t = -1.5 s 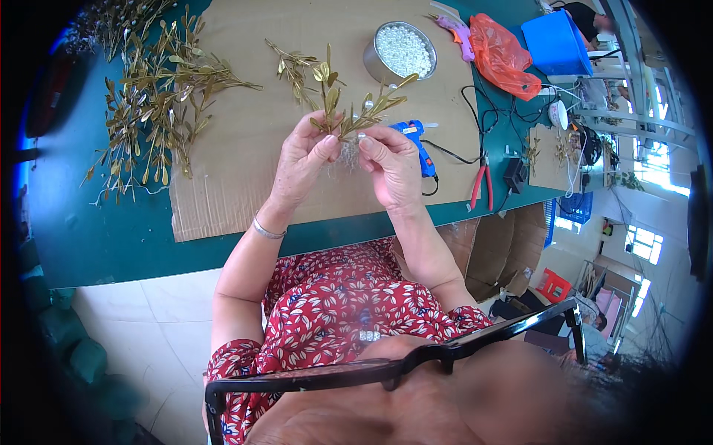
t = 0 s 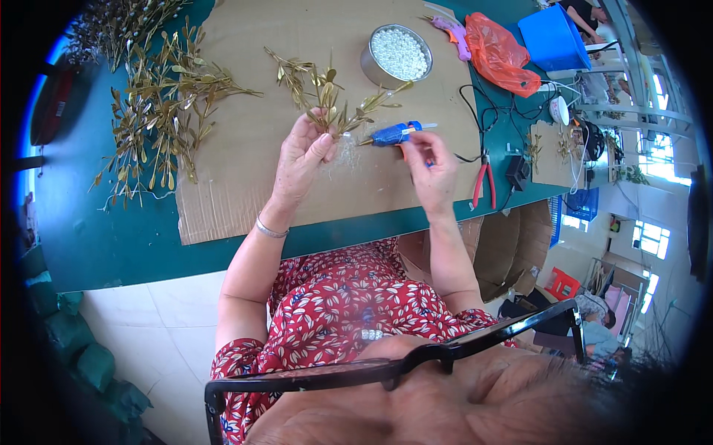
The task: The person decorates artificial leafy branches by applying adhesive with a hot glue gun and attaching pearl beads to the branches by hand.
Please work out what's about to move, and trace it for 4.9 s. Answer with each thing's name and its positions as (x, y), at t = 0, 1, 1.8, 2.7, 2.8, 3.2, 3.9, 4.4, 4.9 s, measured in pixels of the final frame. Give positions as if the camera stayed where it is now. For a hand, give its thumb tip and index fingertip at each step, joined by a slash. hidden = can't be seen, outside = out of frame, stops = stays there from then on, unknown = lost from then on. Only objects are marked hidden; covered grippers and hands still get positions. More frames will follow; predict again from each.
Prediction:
gold leafy branch with pearls: (338, 118) (342, 136) (345, 144) (346, 140) (347, 140) (345, 139) (280, 115) (313, 122) (323, 120)
blue hot glue gun: (401, 135) (443, 148) (416, 149) (417, 146) (417, 147) (416, 148) (405, 131) (399, 137) (399, 137)
left hand: (328, 134)/(330, 110) (319, 139)/(335, 137) (327, 135)/(331, 152) (327, 134)/(332, 151) (327, 133)/(333, 151) (328, 134)/(335, 153) (274, 120)/(298, 110) (299, 127)/(315, 121) (308, 129)/(324, 127)
right hand: (401, 150)/(410, 136) (441, 178)/(430, 163) (416, 179)/(407, 169) (415, 176)/(411, 170) (416, 177)/(411, 168) (415, 178)/(409, 168) (416, 149)/(417, 145) (417, 74)/(423, 66) (405, 54)/(403, 50)

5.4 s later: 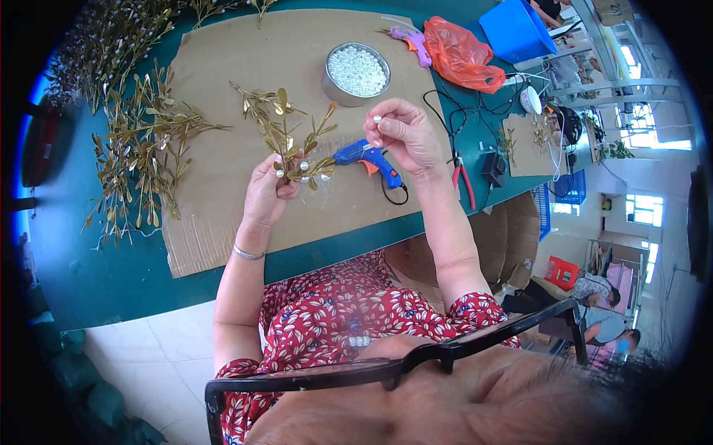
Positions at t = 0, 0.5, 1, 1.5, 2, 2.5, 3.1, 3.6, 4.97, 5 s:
gold leafy branch with pearls: (296, 152) (318, 160) (322, 163) (322, 162) (322, 161) (323, 162) (323, 162) (283, 129) (305, 143) (305, 143)
blue hot glue gun: (364, 154) (364, 154) (364, 154) (364, 154) (364, 154) (364, 154) (364, 154) (364, 149) (400, 154) (401, 154)
white pearl bead: (377, 119) (345, 147) hidden hidden hidden hidden (330, 168) hidden hidden hidden
left hand: (281, 159)/(296, 155) (294, 160)/(305, 174) (298, 158)/(318, 163) (302, 158)/(321, 162) (300, 157)/(321, 161) (303, 159)/(321, 161) (300, 157)/(318, 161) (267, 148)/(281, 148) (292, 162)/(300, 150) (292, 161)/(300, 150)
right hand: (383, 123)/(375, 112) (346, 158)/(345, 142) (335, 174)/(331, 157) (335, 176)/(331, 159) (333, 176)/(331, 160) (334, 175)/(328, 154) (367, 151)/(360, 141) (385, 170)/(389, 163) (391, 184)/(389, 181) (392, 183)/(389, 181)

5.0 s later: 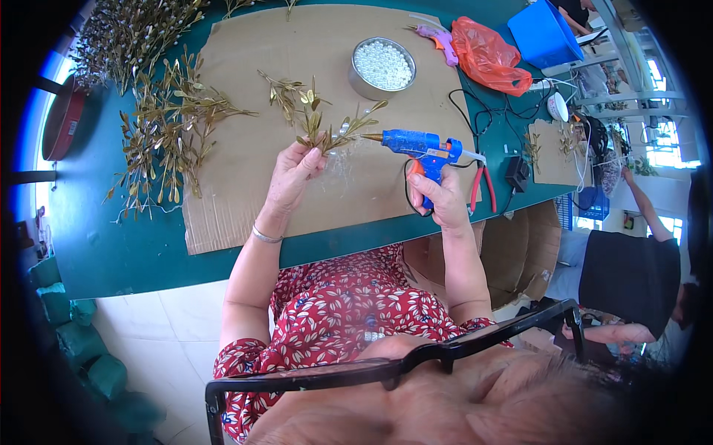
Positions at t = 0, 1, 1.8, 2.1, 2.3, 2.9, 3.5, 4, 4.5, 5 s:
gold leafy branch with pearls: (331, 132) (332, 133) (304, 137) (308, 133) (304, 132) (286, 112) (296, 116) (306, 121) (306, 122) (316, 130)
blue hot glue gun: (424, 148) (426, 146) (415, 149) (429, 153) (424, 154) (403, 137) (385, 142) stops
white pearl bead: hidden hidden hidden hidden hidden hidden hidden hidden (393, 75) (397, 126)
left hand: (317, 149)/(326, 139) (320, 149)/(327, 138) (297, 152)/(303, 149) (301, 147)/(306, 144) (295, 147)/(301, 144) (278, 135)/(288, 128) (291, 138)/(299, 133) (299, 140)/(306, 126) (300, 142)/(307, 130) (308, 145)/(314, 132)
right hand: (414, 176)/(412, 174) (417, 176)/(415, 172) (401, 177)/(400, 169) (408, 179)/(414, 153) (403, 178)/(409, 149) (408, 156)/(415, 148) (403, 88)/(404, 79) (383, 71)/(379, 65) (400, 75)/(392, 73) (401, 131)/(398, 119)

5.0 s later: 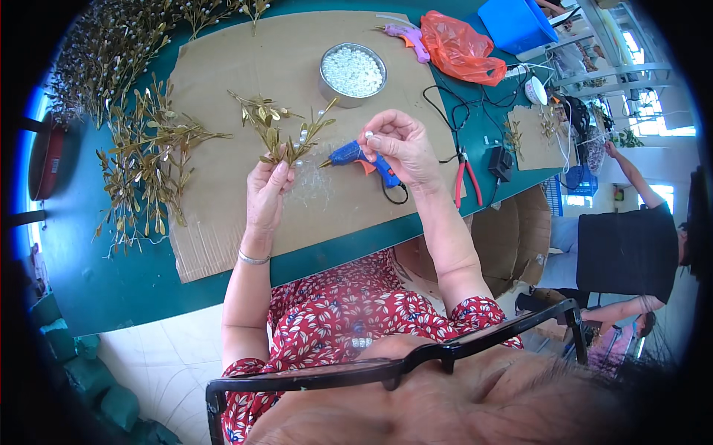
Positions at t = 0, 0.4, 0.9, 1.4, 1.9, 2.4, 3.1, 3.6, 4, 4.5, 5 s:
gold leafy branch with pearls: (290, 146) (295, 147) (310, 151) (314, 155) (313, 155) (312, 155) (305, 147) (283, 129) (276, 126) (289, 134) (299, 139)
blue hot glue gun: (356, 154) (356, 154) (356, 154) (356, 154) (356, 154) (356, 154) (356, 154) (356, 154) (376, 137) (369, 173) (363, 163)
white pearl bead: (369, 135) (363, 148) (354, 156) (347, 155) (347, 156) (344, 156) (335, 146) hidden hidden hidden hidden
left hand: (283, 163)/(289, 148) (285, 164)/(291, 149) (298, 171)/(300, 152) (302, 173)/(304, 153) (302, 173)/(304, 152) (303, 172)/(303, 152) (293, 166)/(297, 149) (278, 155)/(291, 144) (270, 152)/(282, 142) (285, 160)/(291, 142) (294, 163)/(296, 142)
right hand: (373, 139)/(369, 128) (363, 156)/(363, 141) (353, 166)/(357, 152) (346, 165)/(352, 152) (345, 167)/(352, 153) (343, 169)/(348, 150) (336, 160)/(341, 148) (400, 159)/(402, 159) (396, 169)/(397, 150) (373, 197)/(364, 186) (374, 187)/(366, 183)

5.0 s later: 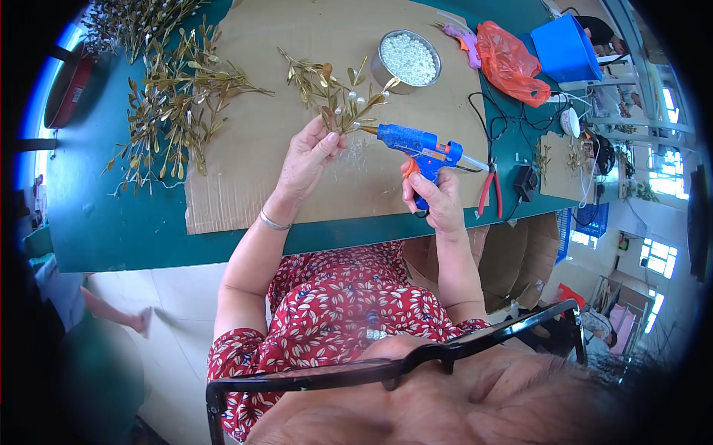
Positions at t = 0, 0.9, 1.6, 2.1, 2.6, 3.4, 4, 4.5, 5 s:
gold leafy branch with pearls: (345, 111) (355, 116) (359, 117) (358, 116) (357, 115) (316, 90) (327, 92) (338, 102) (348, 109)
blue hot glue gun: (421, 146) (420, 149) (420, 152) (420, 153) (420, 154) (405, 140) (412, 129) stops
white pearl bead: hidden hidden hidden hidden hidden hidden hidden (408, 110) (390, 134)
left hand: (336, 134)/(340, 114) (337, 135)/(335, 107) (341, 137)/(338, 110) (339, 137)/(337, 110) (339, 136)/(337, 110) (310, 120)/(315, 101) (321, 124)/(325, 105) (329, 131)/(333, 113) (337, 136)/(340, 116)
right hand: (414, 175)/(405, 169) (415, 177)/(408, 171) (414, 179)/(407, 174) (412, 178)/(407, 173) (411, 180)/(406, 174) (415, 155)/(418, 150) (404, 66)/(404, 61) (407, 116)/(409, 103) (389, 141)/(391, 127)

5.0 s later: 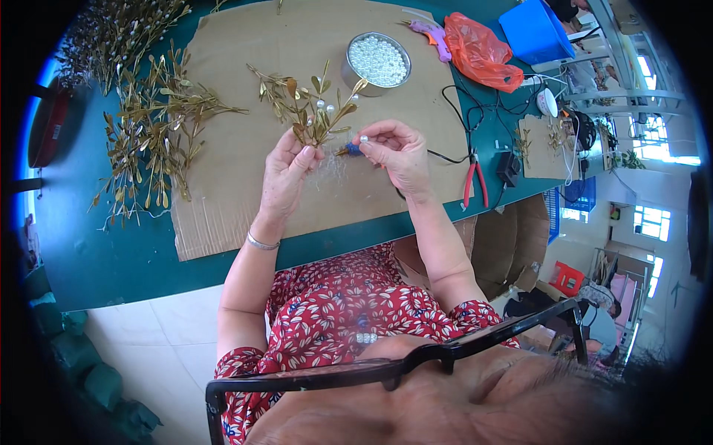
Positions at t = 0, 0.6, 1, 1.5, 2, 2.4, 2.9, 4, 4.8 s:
gold leafy branch with pearls: (320, 119) (323, 120) (329, 123) (335, 126) (337, 127) (336, 126) (333, 121) (310, 112) (336, 127)
blue hot glue gun: (354, 148) (354, 148) (354, 148) (354, 148) (354, 148) (354, 148) (354, 148) (417, 128) (427, 146)
white pearl bead: (363, 139) (363, 140) (357, 143) (346, 143) (347, 145) (344, 143) (341, 138) hidden hidden
left hand: (312, 147)/(313, 127) (314, 148)/(315, 128) (317, 148)/(318, 127) (319, 150)/(317, 124) (321, 151)/(316, 124) (319, 150)/(315, 122) (318, 148)/(311, 120) (299, 139)/(312, 127) (317, 150)/(323, 137)
right hand: (363, 146)/(364, 132) (366, 144)/(363, 136) (363, 148)/(359, 137) (348, 152)/(350, 136) (348, 154)/(351, 138) (346, 152)/(349, 137) (338, 157)/(343, 147) (418, 162)/(418, 147) (424, 178)/(411, 167)

